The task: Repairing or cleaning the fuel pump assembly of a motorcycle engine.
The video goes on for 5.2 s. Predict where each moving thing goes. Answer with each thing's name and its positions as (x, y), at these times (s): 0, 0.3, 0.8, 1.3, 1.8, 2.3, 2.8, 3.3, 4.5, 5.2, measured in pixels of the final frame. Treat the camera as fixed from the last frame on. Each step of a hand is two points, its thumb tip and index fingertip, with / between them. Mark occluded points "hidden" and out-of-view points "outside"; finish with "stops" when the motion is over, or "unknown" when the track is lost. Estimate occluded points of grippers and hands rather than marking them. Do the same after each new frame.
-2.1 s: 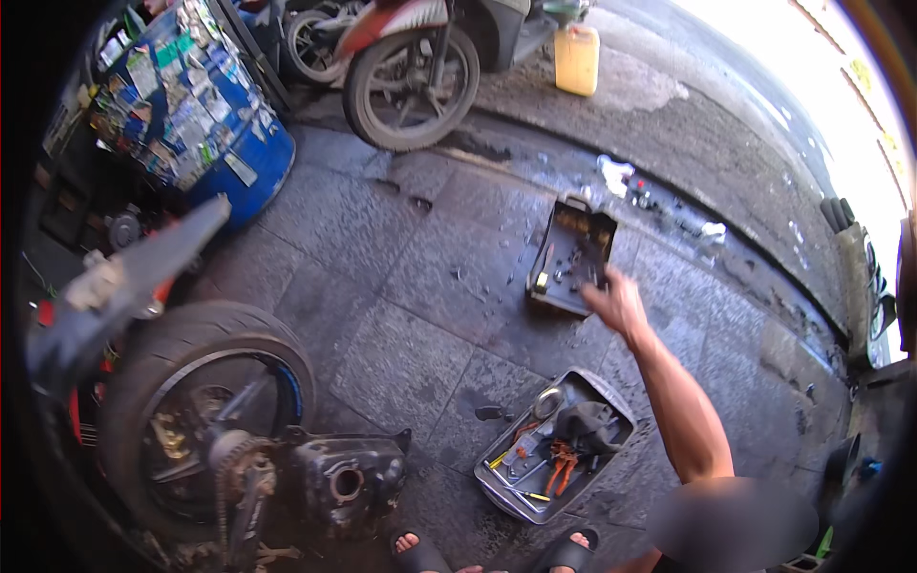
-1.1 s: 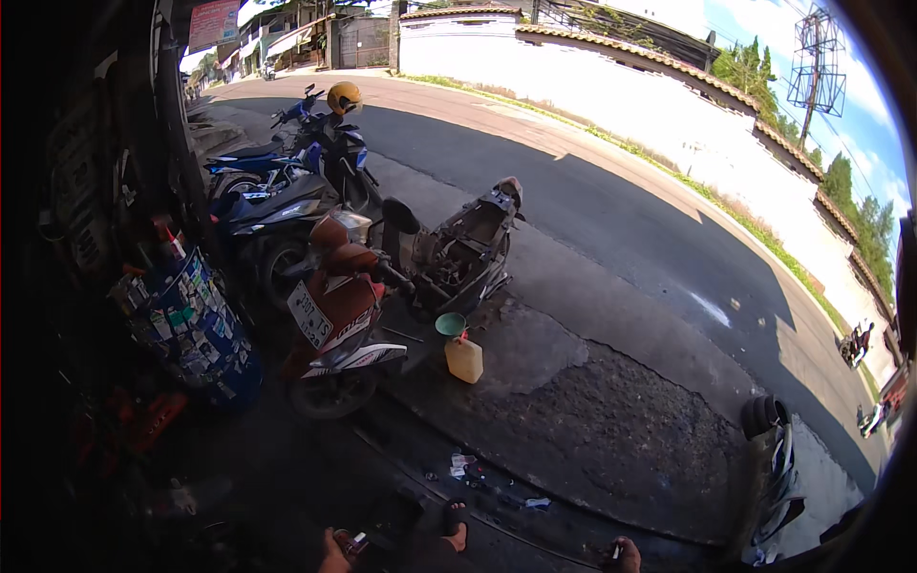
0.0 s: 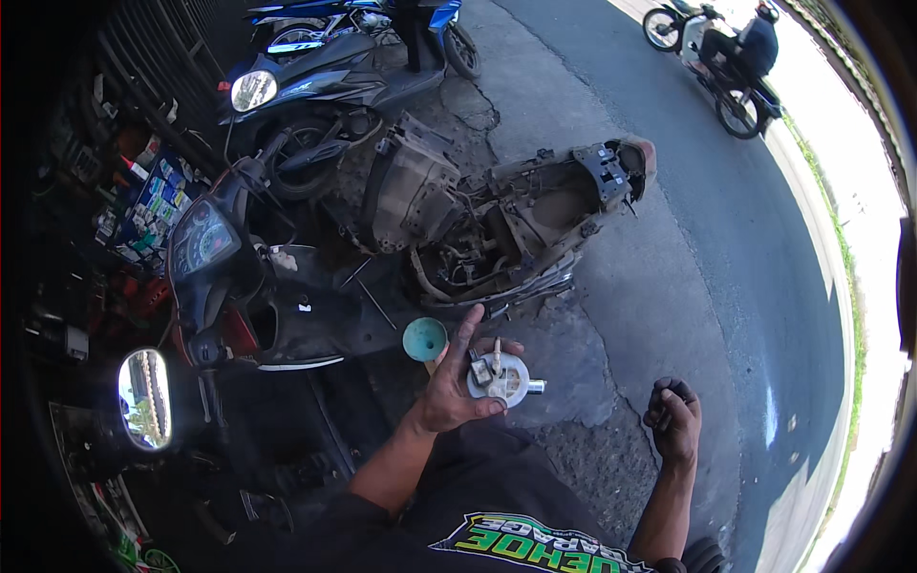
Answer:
orange and white fuel pump assembly: (499, 380) (550, 261) (534, 214) (523, 221) (505, 223) (493, 239) (499, 232) (506, 226) stops
silver cylindrical pump motor: (534, 385) (582, 272) (552, 215) (531, 223) (512, 230) (496, 245) (501, 240) (508, 234) hidden hidden
silver pump motor with black end: (665, 417) (609, 302) (573, 221) (550, 234) hidden hidden hidden hidden (530, 211) (532, 211)
left hand: (502, 407)/(479, 306) (552, 270)/(534, 217) (502, 204)/(518, 210) (498, 212)/(505, 220) (496, 213)/(493, 230) (447, 239)/(482, 239) (480, 228)/(494, 232) (484, 219)/(508, 223) (503, 222)/(499, 234) (501, 218)/(500, 230)
right hand: (666, 391)/(660, 386) (586, 296)/(592, 274) (555, 211)/(547, 221) (537, 225)/(531, 231) (522, 235)/(521, 244) (516, 235)/(516, 230) (526, 218)/(528, 217) (521, 209)/(521, 219) (510, 201)/(513, 209) (512, 202)/(516, 212)

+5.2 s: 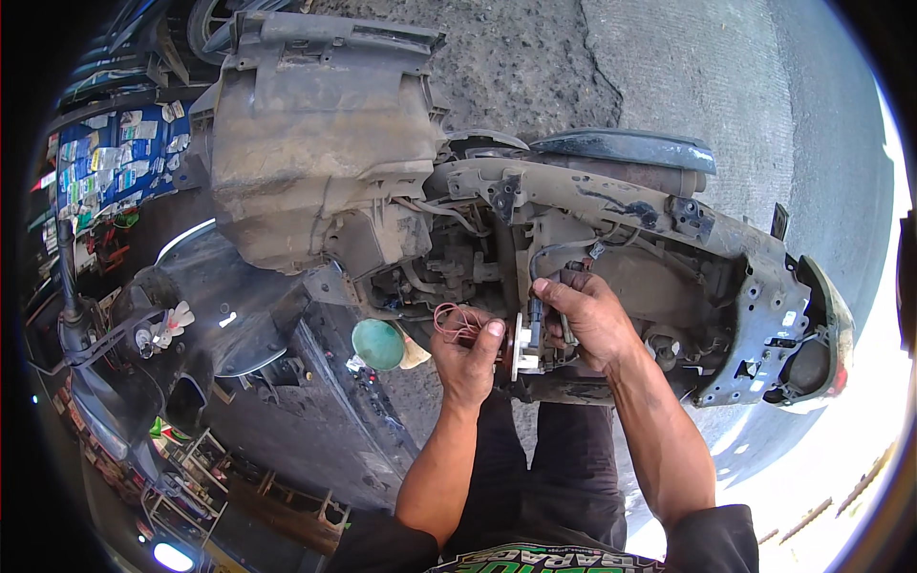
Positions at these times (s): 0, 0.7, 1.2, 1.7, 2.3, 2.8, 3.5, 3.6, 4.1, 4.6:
orange and white fuel pump assembly: (513, 344) (510, 337) (496, 345) (509, 340) (576, 343) (551, 348) (529, 344) (520, 346) (526, 346) (532, 346)
silver cylindrical pump motor: hidden hidden hidden (495, 371) (571, 371) (542, 383) (511, 376) (505, 375) hidden hidden
silver pump motor with black end: (567, 329) (597, 327) (617, 326) hidden hidden (591, 384) (566, 389) (557, 393) (564, 393) (565, 394)
left hand: (494, 320)/(490, 326) (489, 304)/(489, 315) (468, 316)/(486, 326) (489, 315)/(497, 327) (191, 341)/(190, 351) (149, 326)/(169, 341) (434, 378)/(421, 349) (509, 379)/(496, 348) (519, 372)/(513, 349) (528, 374)/(528, 359)
right hand: (539, 279)/(540, 299) (524, 336)/(537, 278) (594, 300)/(598, 297) (522, 379)/(551, 288) (607, 330)/(584, 304) (596, 351)/(560, 322) (565, 349)/(545, 320) (554, 354)/(541, 321) (564, 355)/(549, 320) (567, 356)/(553, 318)

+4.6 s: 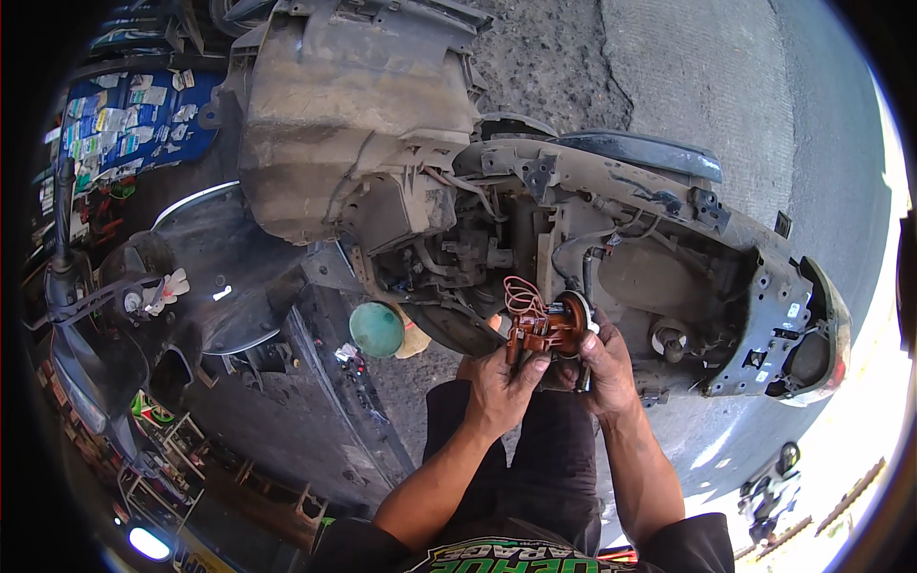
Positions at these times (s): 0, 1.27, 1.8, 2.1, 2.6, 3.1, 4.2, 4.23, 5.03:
left hand: (545, 356)/(543, 343) (514, 346)/(513, 350) (531, 353)/(528, 330) (528, 345)/(515, 305) (530, 320)/(527, 312) (532, 326)/(522, 308) (544, 362)/(534, 325) stops
right hand: (591, 335)/(570, 302) (591, 337)/(571, 299) (586, 339)/(569, 295) (581, 346)/(567, 297) (570, 365)/(567, 304) (568, 369)/(568, 307) (591, 343)/(572, 299) (590, 343)/(571, 299) (605, 346)/(580, 300)

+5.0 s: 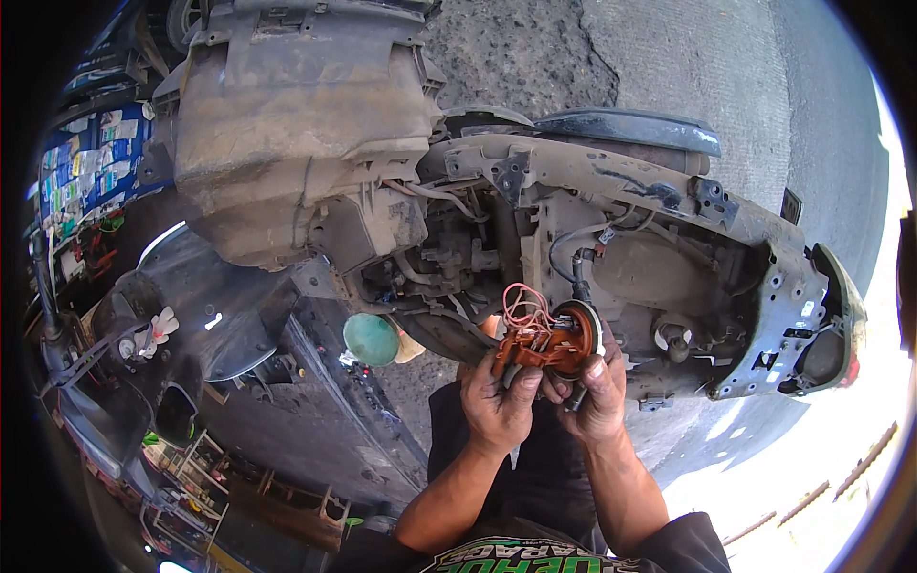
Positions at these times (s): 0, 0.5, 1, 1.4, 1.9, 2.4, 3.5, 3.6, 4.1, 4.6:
orange and white fuel pump assembly: (553, 344) (556, 343) (559, 340) (564, 326) (566, 322) (559, 304) (548, 316) stops
silver cylindrical pump motor: (510, 375) (513, 375) (513, 372) (524, 363) (518, 368) hidden (545, 396) (547, 397) (513, 409) (497, 399)
silver pump motor with black end: (575, 397) (576, 398) (575, 398) (585, 387) (589, 381) (579, 360) (566, 413) (567, 412) (547, 427) hidden
left hand: (535, 376)/(519, 333) (537, 373)/(524, 335) (538, 369)/(535, 332) (521, 373)/(529, 342) (539, 365)/(539, 356) (485, 390)/(499, 384) (286, 356)/(298, 345) (174, 352)/(201, 353) (122, 350)/(137, 342) (513, 409)/(505, 373)
right hand: (598, 366)/(572, 308) (600, 365)/(573, 310) (596, 364)/(577, 311) (604, 350)/(583, 302) (607, 334)/(582, 306) (583, 307)/(580, 295) (550, 364)/(540, 371) (554, 364)/(545, 371) (531, 383)/(512, 380) (528, 394)/(519, 380)

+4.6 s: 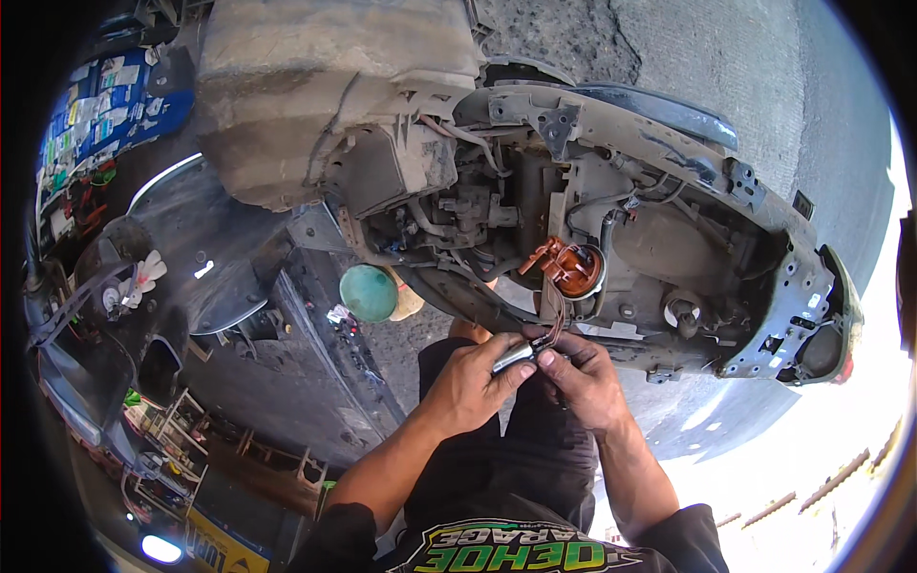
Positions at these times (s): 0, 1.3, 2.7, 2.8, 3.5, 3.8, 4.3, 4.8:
silver cylindrical pump motor: (513, 357) (522, 297) (482, 275) (487, 273) (502, 297) (502, 293) hidden hidden
silver pump motor with black end: hidden (571, 338) (574, 360) (581, 361) (627, 363) (590, 301) (423, 300) (353, 181)
left hand: (530, 368)/(521, 332) (496, 268)/(532, 289) (506, 263)/(505, 272) (506, 262)/(505, 274) (508, 273)/(513, 289) (501, 273)/(514, 283) (504, 290)/(513, 280) (538, 289)/(549, 286)
right hand: (546, 354)/(536, 339) (547, 340)/(551, 318) (568, 315)/(562, 294) (589, 329)/(582, 309) (623, 349)/(621, 326) (572, 308)/(573, 282) (400, 304)/(400, 279) (349, 189)/(358, 177)

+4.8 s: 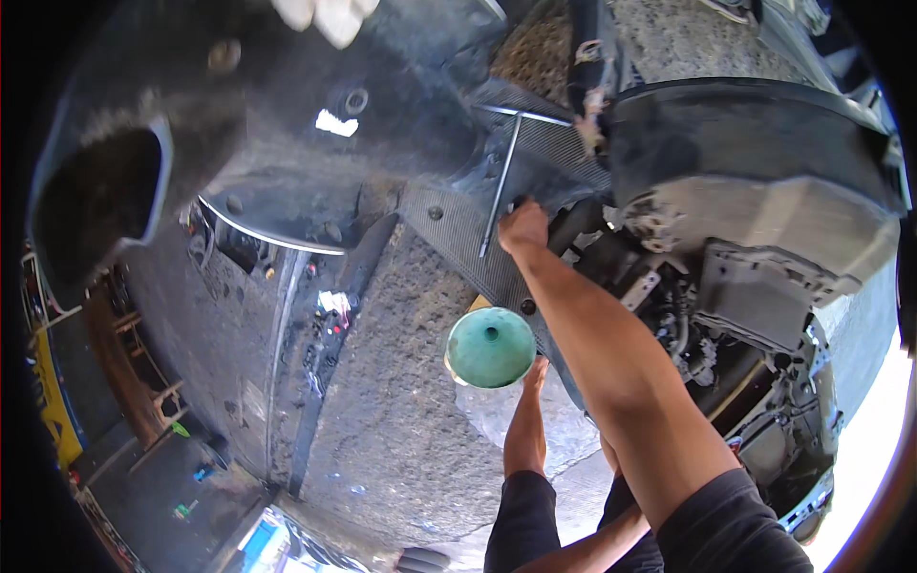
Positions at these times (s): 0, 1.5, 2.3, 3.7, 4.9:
silver cylindrical pump motor: hidden (729, 451) (733, 461) (744, 445) (701, 448)
silver pump motor with black end: (516, 206) hidden hidden hidden (598, 243)
left hand: (620, 430)/(629, 432) (729, 422)/(731, 440) (739, 427)/(735, 441) (746, 428)/(748, 426) (694, 430)/(704, 425)
right hand: (508, 211)/(521, 207) (719, 485)/(729, 468) (724, 489)/(730, 477) (728, 476)/(722, 467) (701, 477)/(700, 473)

